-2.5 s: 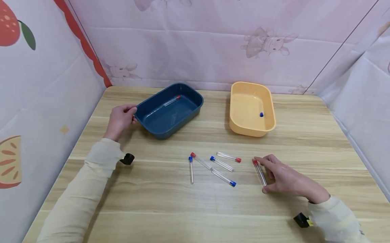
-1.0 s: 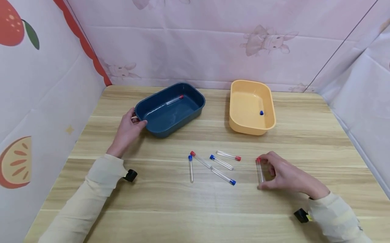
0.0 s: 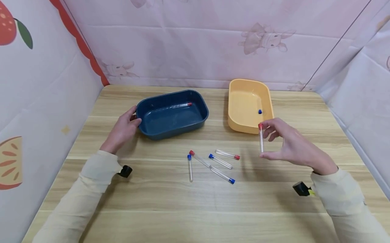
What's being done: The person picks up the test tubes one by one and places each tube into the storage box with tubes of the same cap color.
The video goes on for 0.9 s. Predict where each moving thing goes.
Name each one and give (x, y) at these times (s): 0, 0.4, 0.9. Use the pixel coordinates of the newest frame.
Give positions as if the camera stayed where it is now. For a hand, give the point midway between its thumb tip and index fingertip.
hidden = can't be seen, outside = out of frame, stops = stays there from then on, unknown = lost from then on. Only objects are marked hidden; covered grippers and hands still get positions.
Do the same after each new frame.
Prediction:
red-capped test tube: (261, 138) (248, 123) (230, 108)
right hand: (257, 142) (244, 127) (226, 112)

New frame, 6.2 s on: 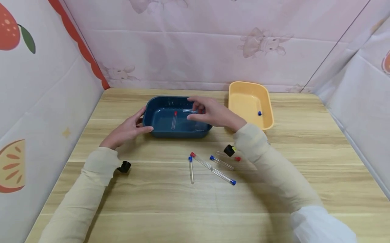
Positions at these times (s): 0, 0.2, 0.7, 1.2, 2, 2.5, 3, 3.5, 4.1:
right hand: (185, 109) (191, 112) (215, 121) (230, 131) (237, 144) (231, 154) stops

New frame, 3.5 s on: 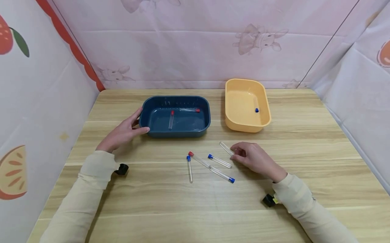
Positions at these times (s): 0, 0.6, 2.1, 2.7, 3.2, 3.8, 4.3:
red-capped test tube: (228, 150) (228, 149) (229, 150) (232, 150) (230, 149) (216, 118) (196, 103)
right hand: (228, 154) (228, 154) (224, 152) (227, 152) (226, 150) (212, 121) (193, 105)

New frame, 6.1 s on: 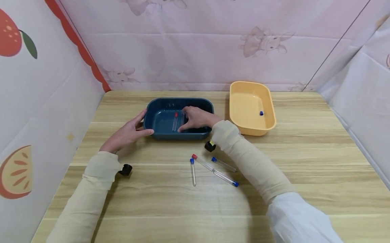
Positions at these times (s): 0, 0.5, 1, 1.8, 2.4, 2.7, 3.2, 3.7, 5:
red-capped test tube: (203, 163) (203, 163) (203, 163) (203, 163) (203, 163) (203, 163) (203, 163) (203, 163) (203, 154)
right hand: (177, 121) (176, 121) (175, 117) (185, 115) (201, 139) (203, 147) (204, 157) (200, 158) (195, 154)

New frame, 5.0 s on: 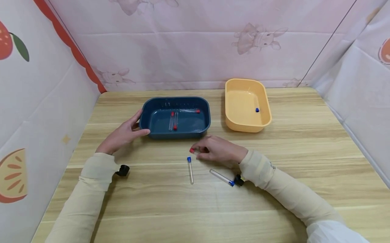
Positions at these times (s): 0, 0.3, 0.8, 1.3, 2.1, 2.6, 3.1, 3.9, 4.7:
red-capped test tube: (199, 153) (199, 152) (199, 156) (199, 156) (201, 156) (200, 155) (200, 155) (189, 123) (168, 108)
right hand: (191, 153) (192, 151) (192, 153) (195, 157) (195, 157) (196, 156) (197, 156) (186, 125) (165, 109)

